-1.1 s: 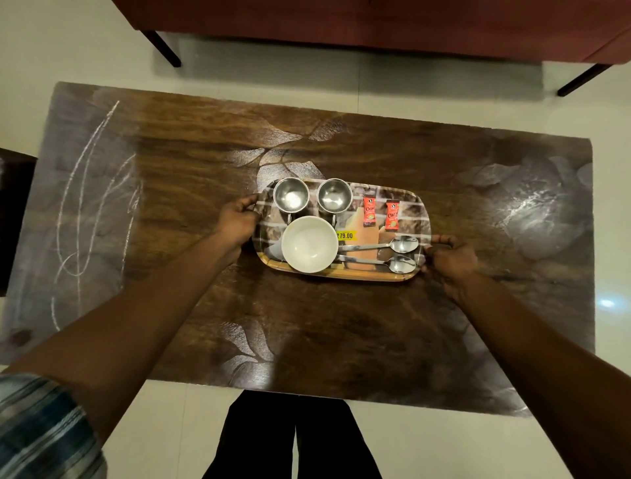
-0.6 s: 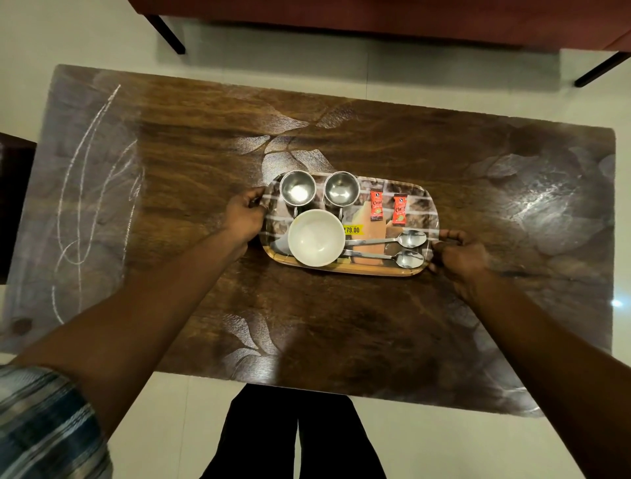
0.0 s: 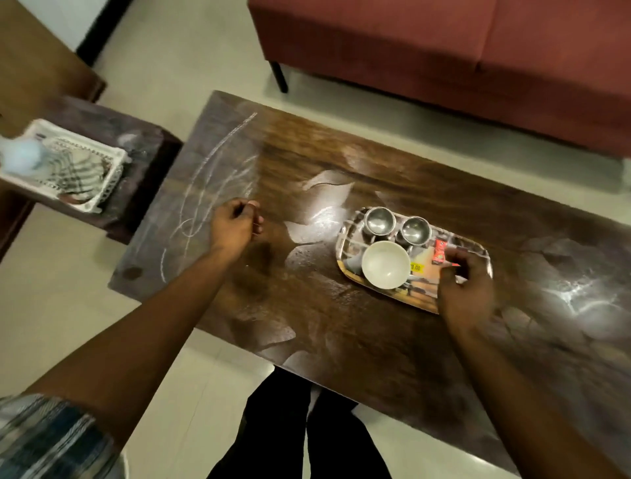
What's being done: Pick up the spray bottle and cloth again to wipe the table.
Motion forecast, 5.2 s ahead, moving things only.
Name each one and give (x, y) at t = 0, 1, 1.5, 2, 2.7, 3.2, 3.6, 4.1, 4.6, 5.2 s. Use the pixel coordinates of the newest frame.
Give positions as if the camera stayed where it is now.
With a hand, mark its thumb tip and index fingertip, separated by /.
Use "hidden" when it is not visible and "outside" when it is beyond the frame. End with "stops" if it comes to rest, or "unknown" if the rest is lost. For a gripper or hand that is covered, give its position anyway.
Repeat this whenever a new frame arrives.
white spray bottle with black trigger: (20, 156) (20, 156) (49, 166) (78, 176) (142, 184) (141, 214) (138, 218) (133, 229) (98, 278) (110, 346)
green and white checked cloth: (75, 173) (75, 173) (145, 138) (216, 102) (217, 197) (208, 153) (239, 102) (226, 95) (244, 183) (261, 260)
left hand: (249, 204)/(258, 207) outside unknown
right hand: (448, 270)/(448, 253) (57, 179)/(67, 160) unknown

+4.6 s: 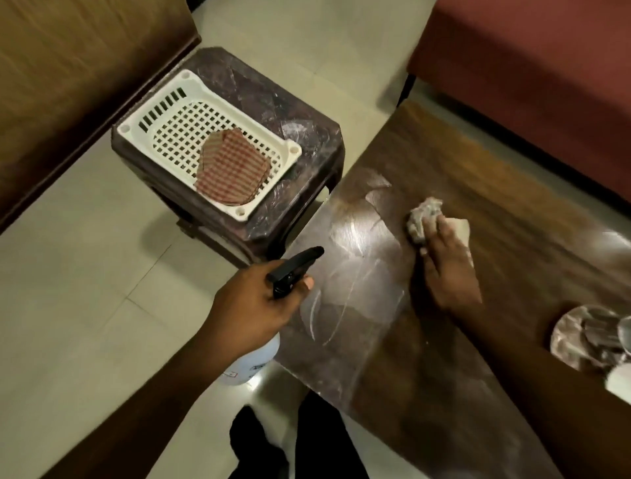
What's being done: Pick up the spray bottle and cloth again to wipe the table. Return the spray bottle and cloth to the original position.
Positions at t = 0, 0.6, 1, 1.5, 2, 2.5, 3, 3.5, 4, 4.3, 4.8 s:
white spray bottle with black trigger: (258, 334) (228, 436) (216, 435) (211, 418) (214, 389) (193, 393) (195, 400) (87, 477) hidden hidden outside
green and white checked cloth: (439, 229) (448, 350) (403, 326) (309, 339) (290, 326) (311, 251) (348, 223) (285, 373) hidden outside (156, 52)
left hand: (315, 277)/(308, 282) (284, 378)/(273, 387) (272, 382)/(271, 374) (267, 358)/(257, 373) (263, 327)/(256, 333) (236, 325)/(232, 329) (235, 336)/(226, 342) (132, 345)/(143, 339) unknown
right hand: (427, 248)/(430, 217) (424, 351)/(446, 324) (401, 351)/(398, 311) (321, 350)/(301, 315) (277, 366)/(250, 339) (286, 284)/(283, 253) (337, 240)/(334, 209) (299, 348)/(279, 334) unknown

